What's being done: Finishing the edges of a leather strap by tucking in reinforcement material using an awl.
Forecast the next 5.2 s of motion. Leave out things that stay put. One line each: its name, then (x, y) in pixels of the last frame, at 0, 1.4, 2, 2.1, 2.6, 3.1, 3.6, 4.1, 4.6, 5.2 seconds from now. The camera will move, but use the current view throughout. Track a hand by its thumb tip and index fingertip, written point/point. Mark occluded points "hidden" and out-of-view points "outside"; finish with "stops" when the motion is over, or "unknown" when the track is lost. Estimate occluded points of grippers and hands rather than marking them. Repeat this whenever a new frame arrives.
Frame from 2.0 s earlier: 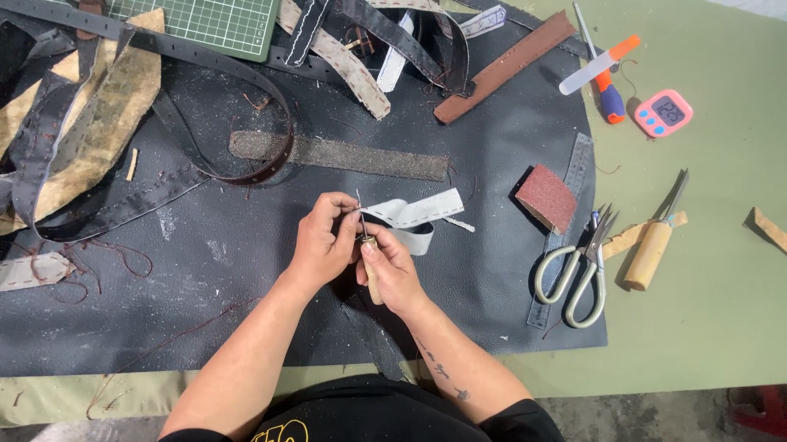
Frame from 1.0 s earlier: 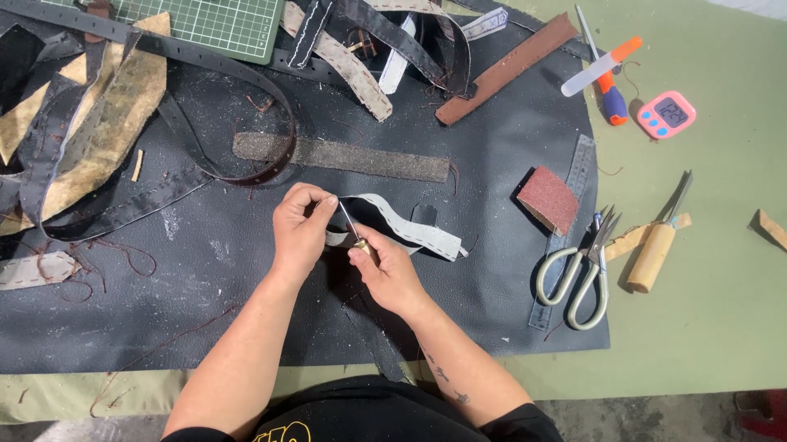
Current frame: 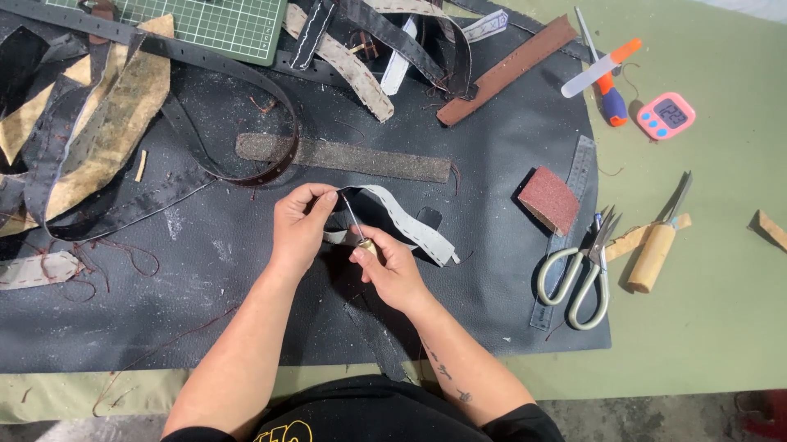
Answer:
black and pale gray leather strap: (366, 200) (398, 221) (399, 240) (394, 244) (392, 236) (397, 234) (394, 233) (399, 226) (357, 211) (335, 200)
wooden-handled awl: (366, 246) (420, 227) (430, 224) (426, 226) (437, 225) (446, 227) (441, 225) (434, 226) (399, 229) (358, 247)
long dark red thread: (184, 333) (184, 333) (184, 333) (184, 333) (237, 310) (240, 309) (253, 299) (190, 324) stops
left hand: (334, 190)/(338, 190) (391, 257)/(397, 245) (385, 232)/(383, 210) (388, 237)/(389, 235) (367, 214)/(374, 233) (361, 218)/(364, 237) (351, 210)/(346, 203) (386, 241)/(395, 230) (331, 197)/(340, 198) (328, 200)/(333, 190)
right hand: (359, 251)/(354, 229) (392, 225)/(402, 201) (408, 219)/(415, 203) (401, 224)/(409, 210) (413, 216)/(420, 213) (423, 211)/(432, 214) (418, 210)/(427, 208) (410, 214)/(419, 212) (381, 232)/(401, 200) (356, 254)/(351, 225)

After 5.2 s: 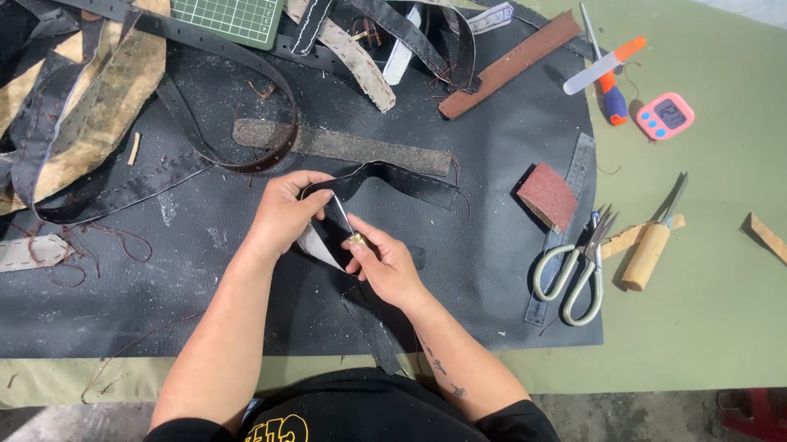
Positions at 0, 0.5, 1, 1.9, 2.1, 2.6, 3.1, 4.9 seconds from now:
black and pale gray leather strap: (334, 190) (334, 189) (338, 187) (352, 197) (355, 197) (368, 201) (353, 210) (390, 214)
wooden-handled awl: (357, 239) (361, 238) (360, 237) (355, 241) (357, 241) (363, 236) (377, 228) (408, 216)
long dark red thread: (178, 322) (178, 322) (178, 322) (178, 322) (178, 322) (178, 322) (178, 322) (277, 211)
left hand: (327, 190)/(332, 181) (327, 200)/(338, 185) (333, 195)/(342, 179) (341, 197)/(347, 199) (343, 200)/(350, 201) (355, 209)/(362, 210) (340, 194)/(352, 187) (126, 203)/(134, 176)
right hand: (354, 246)/(349, 217) (363, 240)/(356, 213) (362, 239)/(354, 213) (356, 244)/(349, 218) (358, 243)/(350, 217) (364, 239)/(356, 215) (376, 230)/(372, 210) (404, 213)/(400, 194)

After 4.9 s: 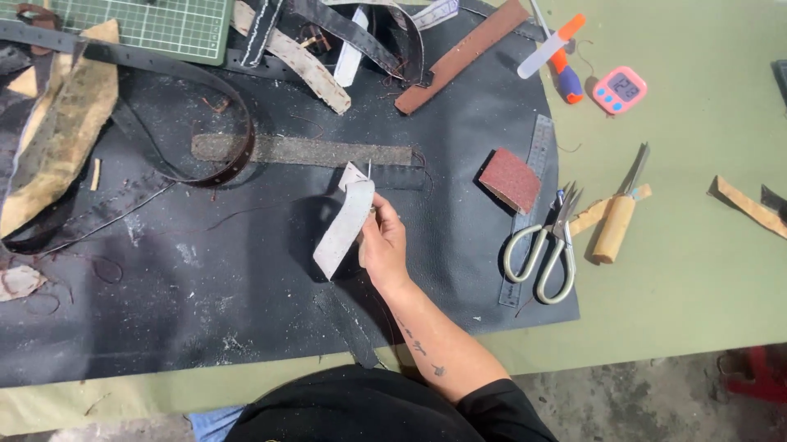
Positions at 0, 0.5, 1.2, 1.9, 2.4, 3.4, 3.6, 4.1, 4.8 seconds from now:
black and pale gray leather strap: (352, 211) (321, 213) (316, 216) (318, 221) (332, 214) (323, 206) (317, 206) (312, 208) (296, 200)
wooden-handled awl: (370, 211) (343, 220) (341, 220) (342, 221) (353, 233) (342, 226) (336, 231) (335, 229) (330, 234)
long dark red thread: (228, 217) (266, 198) (318, 172) (324, 176) (289, 178) (167, 226) stops
left hand: (83, 224)/(89, 198) (320, 186)/(331, 190) (316, 167)/(323, 168) (318, 170)/(323, 174) (243, 163)/(244, 160) (325, 213)/(322, 200) (296, 212)/(306, 202) (317, 210)/(316, 204) (299, 199)/(305, 201)
right hand: (365, 208)/(360, 191) (339, 226)/(339, 201) (341, 223)/(336, 206) (341, 222)/(335, 209) (351, 215)/(341, 203) (332, 235)/(333, 214) (325, 240)/(328, 218) (326, 238)/(328, 217) (322, 243)/(318, 220)

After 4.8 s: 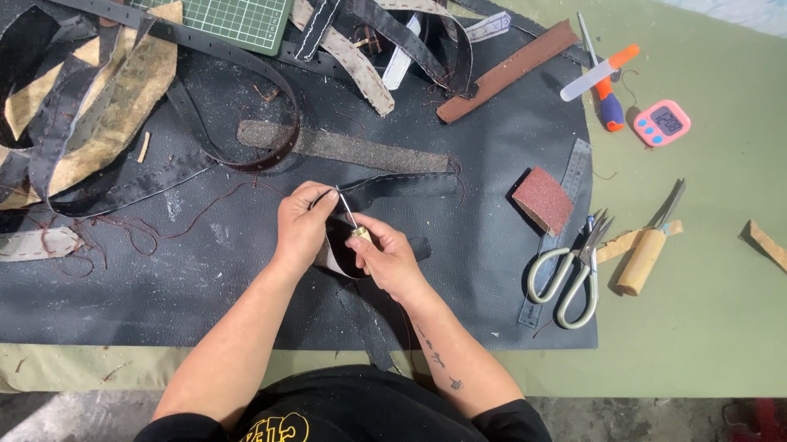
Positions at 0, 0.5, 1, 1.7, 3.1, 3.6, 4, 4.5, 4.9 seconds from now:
black and pale gray leather strap: (332, 196) (321, 191) (321, 190) (324, 189) (314, 185) (283, 178) (286, 176) (291, 177) (296, 185)
wooden-handled awl: (360, 233) (354, 243) (354, 243) (357, 239) hidden hidden hidden (580, 249) (371, 258)
long dark red thread: (209, 206) (209, 206) (209, 206) (209, 206) hidden hidden hidden (397, 260) (430, 287)
left hand: (334, 196)/(341, 198) (316, 183)/(322, 182) (314, 182)/(321, 182) (325, 188)/(330, 190) (304, 176)/(309, 179) (265, 165)/(271, 164) (271, 165)/(276, 164) (285, 173)/(284, 170) (295, 178)/(287, 192)

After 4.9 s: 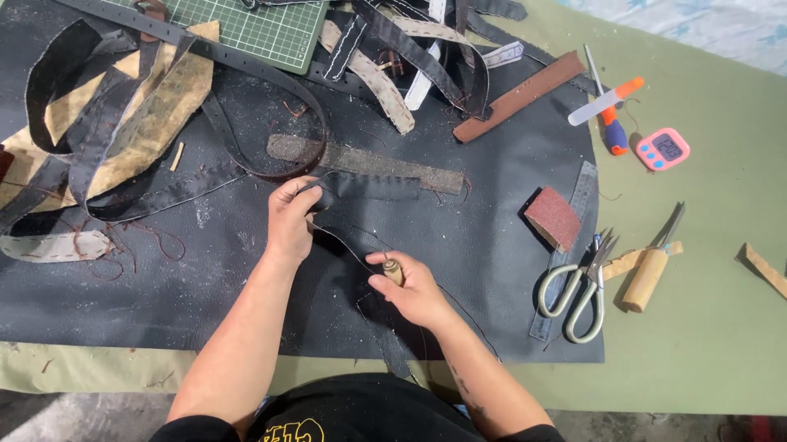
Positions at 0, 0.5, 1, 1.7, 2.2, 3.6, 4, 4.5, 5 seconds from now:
black and pale gray leather strap: (323, 195) (330, 199) (355, 220) (385, 213) (375, 214) (376, 208) (375, 209) (383, 212) (393, 216)
wooden-handled awl: (391, 268) (524, 179) (366, 259) (458, 228) (378, 252) (373, 250) (373, 250) (371, 253) (378, 250)
long dark red thread: (449, 297) (463, 226) (481, 230) stops
left hand: (323, 188)/(315, 201) (331, 201)/(320, 220) (343, 206)/(351, 225) (354, 221)/(361, 198) (346, 213)/(357, 202) (345, 209)/(355, 203) (346, 216)/(355, 202) (353, 209)/(359, 208) (366, 218)/(372, 217)
right hand: (377, 279)/(375, 261) (494, 177)/(504, 154) (339, 270)/(354, 237) (440, 215)/(447, 206) (375, 259)/(369, 234) (369, 255)/(366, 226) (369, 256)/(365, 227) (367, 258)/(364, 228) (374, 254)/(373, 225)

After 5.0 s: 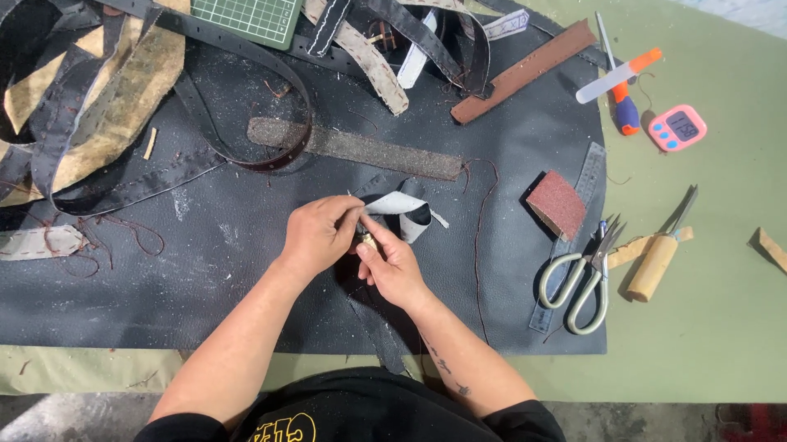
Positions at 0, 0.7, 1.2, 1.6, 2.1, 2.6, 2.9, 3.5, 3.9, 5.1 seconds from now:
black and pale gray leather strap: (384, 205) (379, 205) (381, 207) (383, 206) (368, 199) (376, 211) (371, 214) (364, 209) (361, 212) (375, 212)
wooden-handled awl: (369, 241) (371, 238) (373, 241) (379, 237) (390, 233) (375, 238) (368, 243) (367, 244) (364, 247) (376, 244)
left hand: (355, 208)/(361, 206) (355, 209)/(364, 208) (362, 218)/(356, 217) (361, 221)/(352, 215) (327, 201)/(339, 195) (350, 204)/(360, 201) (352, 218)/(363, 215) (351, 207)/(352, 206) (350, 204)/(349, 205) (366, 225)/(372, 190)
right hand: (365, 245)/(364, 214) (367, 240)/(358, 222) (363, 242)/(358, 228) (373, 239)/(364, 220) (385, 232)/(382, 206) (372, 240)/(363, 217) (367, 243)/(353, 224) (364, 244)/(352, 226) (362, 250)/(350, 232) (374, 241)/(367, 220)

